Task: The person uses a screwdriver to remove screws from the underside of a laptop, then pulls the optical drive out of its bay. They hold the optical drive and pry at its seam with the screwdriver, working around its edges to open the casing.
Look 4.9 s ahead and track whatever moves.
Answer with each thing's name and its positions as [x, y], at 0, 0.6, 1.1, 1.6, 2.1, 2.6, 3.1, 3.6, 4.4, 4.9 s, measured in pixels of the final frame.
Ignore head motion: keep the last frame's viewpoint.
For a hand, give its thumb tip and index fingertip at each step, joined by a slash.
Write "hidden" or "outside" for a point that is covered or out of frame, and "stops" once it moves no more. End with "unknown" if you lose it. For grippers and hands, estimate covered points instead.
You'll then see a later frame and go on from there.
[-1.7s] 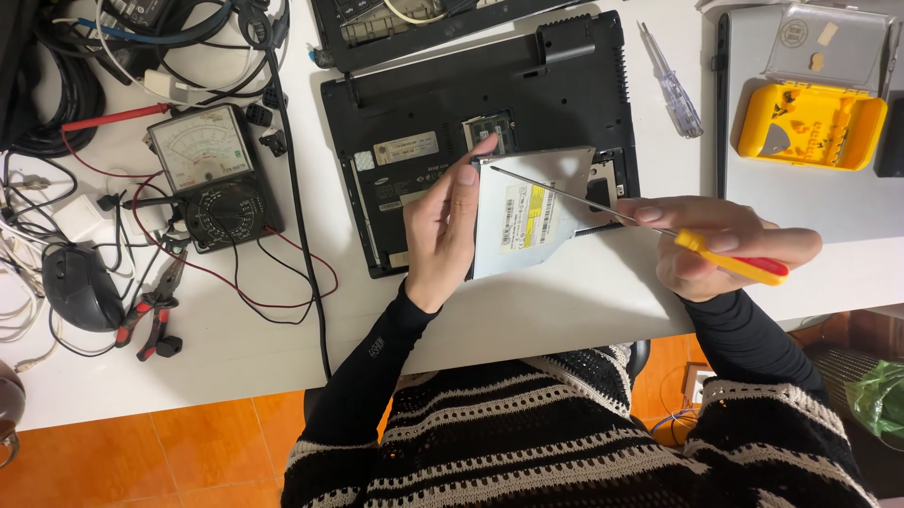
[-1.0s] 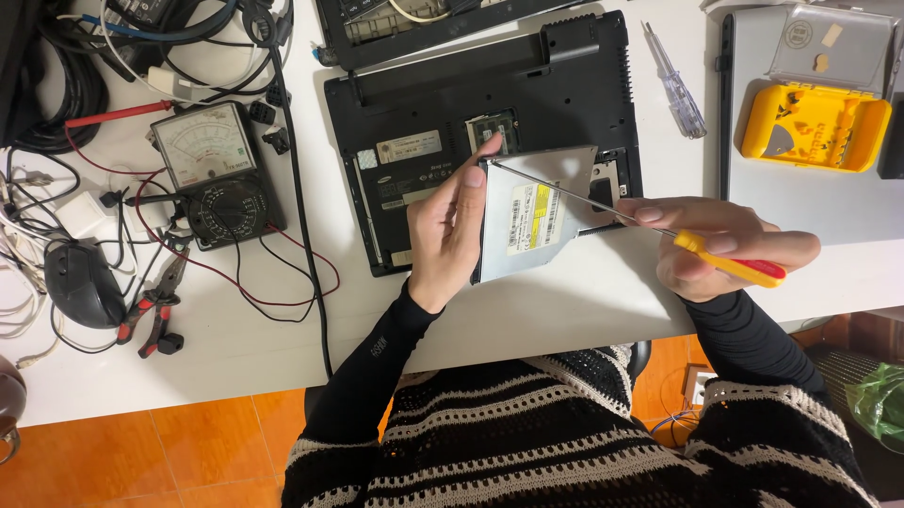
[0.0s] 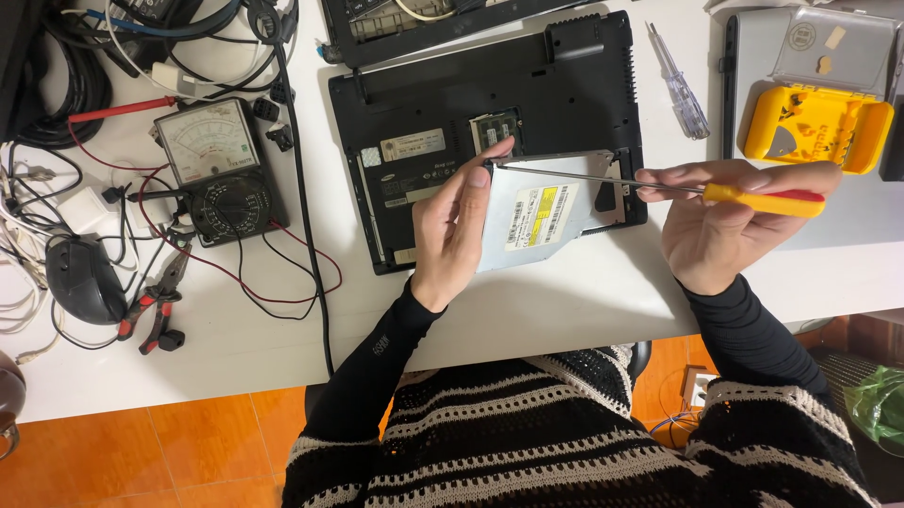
yellow and red screwdriver: [685, 189] [685, 168] [681, 148] [678, 142] [677, 141] [693, 146] [710, 160] [658, 76] [737, 86] [745, 93]
left hand: [481, 176]/[503, 144] [482, 179]/[508, 148] [486, 180]/[514, 152] [493, 179]/[517, 155] [497, 176]/[514, 158] [485, 170]/[505, 146] [470, 156]/[497, 137] [457, 144]/[495, 131] [449, 152]/[497, 135] [440, 154]/[493, 132]
right hand: [735, 213]/[761, 175] [748, 174]/[750, 159] [750, 140]/[734, 137] [747, 129]/[729, 129] [744, 132]/[728, 131] [763, 147]/[758, 136] [754, 185]/[826, 135] unknown

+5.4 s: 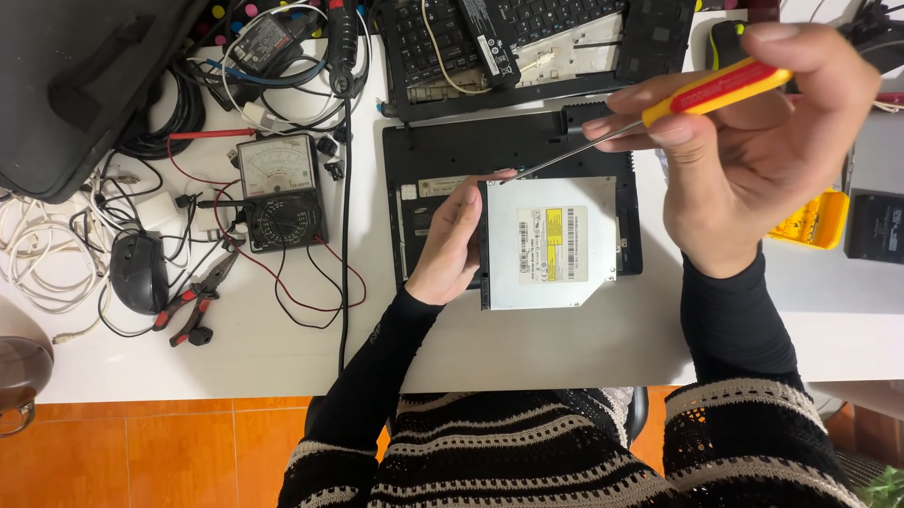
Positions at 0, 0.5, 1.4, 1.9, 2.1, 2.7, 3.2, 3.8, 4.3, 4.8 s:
yellow and red screwdriver: [640, 121] [617, 130] [623, 127] [612, 146] [599, 161] stops
left hand: [472, 191]/[511, 184] [477, 193]/[512, 184] [478, 192]/[514, 184] [480, 193]/[515, 184] [484, 195]/[518, 186] [487, 197]/[519, 187] stops
right hand: [664, 131]/[754, 64] [643, 136]/[717, 78] [649, 136]/[722, 70] [625, 147]/[710, 89] [600, 178]/[669, 109] [606, 174]/[667, 102] [608, 161]/[662, 94] [624, 169]/[654, 117] [611, 192]/[664, 121] [621, 166]/[665, 106]

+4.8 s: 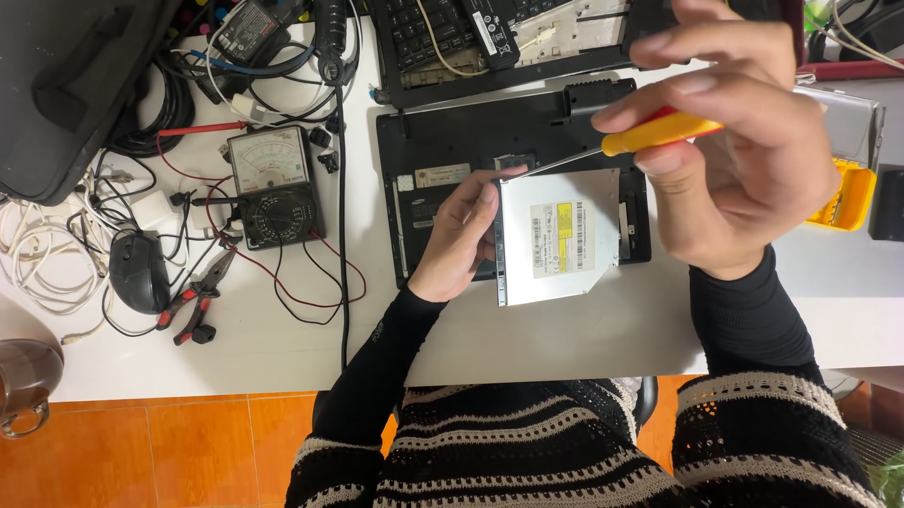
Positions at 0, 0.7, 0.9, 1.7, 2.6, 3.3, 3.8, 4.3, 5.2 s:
silver optical drive: [559, 236] [559, 235] [560, 233] [559, 230] [553, 225] stops
yellow and red screwdriver: [603, 147] [605, 147] [598, 149] [589, 175] [579, 197] [569, 211] [565, 210] [562, 206] [575, 201]
left hand: [491, 189]/[522, 176] [490, 190]/[522, 175] [493, 196]/[520, 174] [523, 217]/[523, 163] [519, 212]/[518, 157] [513, 203]/[511, 150] [511, 203]/[510, 150] [510, 203]/[510, 150] [514, 204]/[519, 154]
right hand: [623, 157]/[672, 90] [627, 170]/[680, 95] [619, 160]/[673, 99] [594, 207]/[632, 150] [553, 249]/[617, 201] [565, 231]/[597, 191] [566, 225]/[586, 188] [575, 230]/[582, 202] [591, 209]/[603, 196]

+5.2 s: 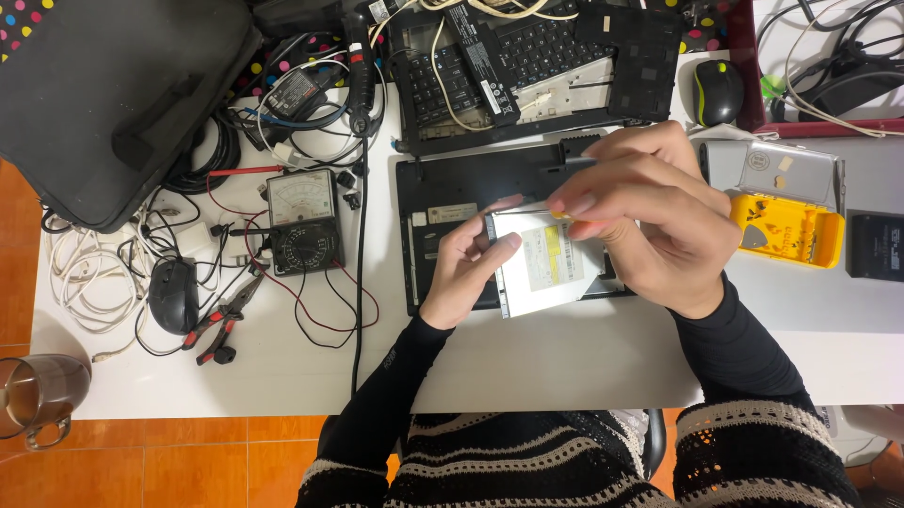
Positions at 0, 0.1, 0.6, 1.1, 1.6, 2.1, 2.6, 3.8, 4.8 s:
silver optical drive: [549, 255] [551, 257] [550, 255] [550, 258] [549, 255] [544, 234] [548, 226] [540, 284] [522, 241]
yellow and red screwdriver: [557, 213] [558, 213] [561, 216] [559, 215] [566, 213] [783, 158] [655, 224] [621, 255] [788, 244]
left hand: [515, 240]/[519, 200] [517, 242]/[521, 203] [516, 240]/[521, 203] [517, 243]/[522, 204] [518, 243]/[521, 204] [509, 233]/[505, 191] [500, 244]/[488, 211] [513, 242]/[511, 251] [482, 211]/[493, 209]
right hand: [569, 218]/[578, 208] [569, 218]/[580, 209] [568, 226]/[574, 212] [572, 214]/[581, 208] [581, 221]/[586, 198] [784, 149]/[836, 95] [617, 219]/[607, 211] [583, 265]/[577, 244] [779, 253]/[766, 243]

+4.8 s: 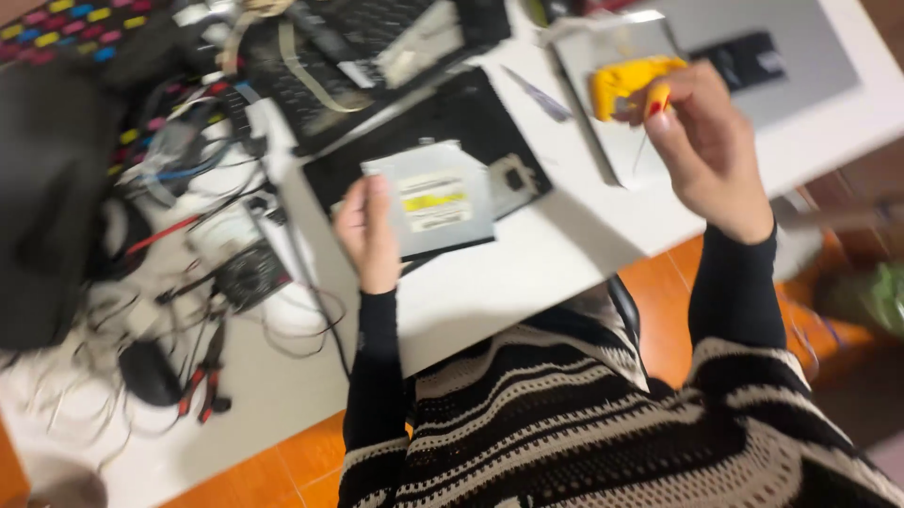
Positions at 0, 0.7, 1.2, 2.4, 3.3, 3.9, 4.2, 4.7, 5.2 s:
silver optical drive: [431, 199] [440, 213] [436, 215] [440, 204] [439, 211] [428, 219] stops
yellow and red screwdriver: [653, 113] [756, 68] [679, 86] [682, 82] [671, 96] [676, 67] [546, 135] [522, 150] [533, 84]
left hand: [378, 186]/[392, 179] [396, 191]/[409, 186] [399, 192]/[382, 180] [408, 188]/[388, 175] [403, 195]/[385, 183] [447, 137]/[442, 120] [474, 135]/[480, 118] [447, 142]/[450, 130] [405, 117]/[410, 107]
right hand: [646, 125]/[636, 118] [750, 75]/[749, 66] [689, 80]/[690, 75] [693, 82]/[696, 71] [679, 98]/[692, 89] [659, 80]/[668, 61] [506, 142]/[508, 114] [474, 144]/[467, 120] [482, 107]/[467, 54]

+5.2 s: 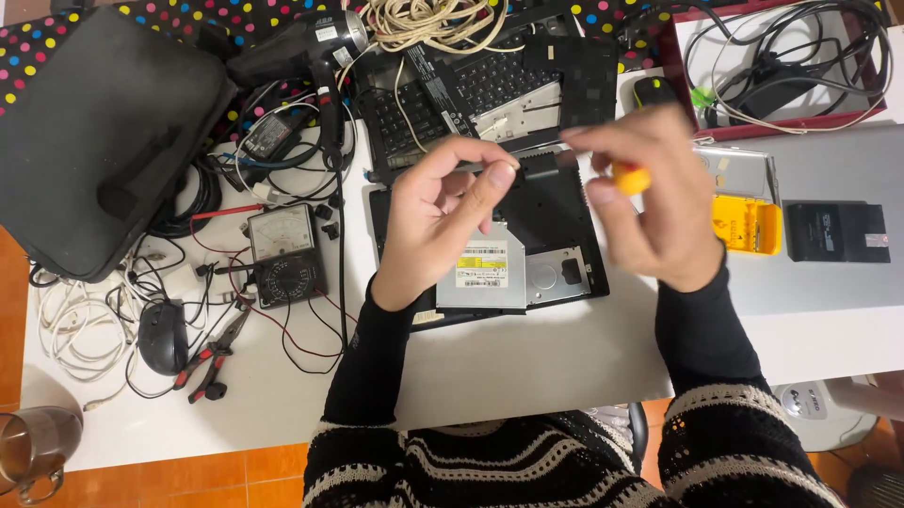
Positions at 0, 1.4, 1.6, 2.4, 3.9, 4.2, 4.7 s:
silver optical drive: [482, 270] [482, 270] [482, 270] [482, 270] [482, 270] [482, 270] [464, 253]
yellow and red screwdriver: [627, 179] hidden [728, 136] [727, 138] [689, 102] [675, 99] [583, 110]
tiny screw: [516, 165] [461, 111] [463, 110] [483, 117] [488, 149] [491, 154] [499, 145]
left hand: [503, 176]/[507, 168] [446, 121]/[464, 110] [448, 120]/[466, 110] [475, 123]/[472, 110] [479, 150]/[476, 145] [454, 167]/[457, 156] [482, 269]/[410, 225]

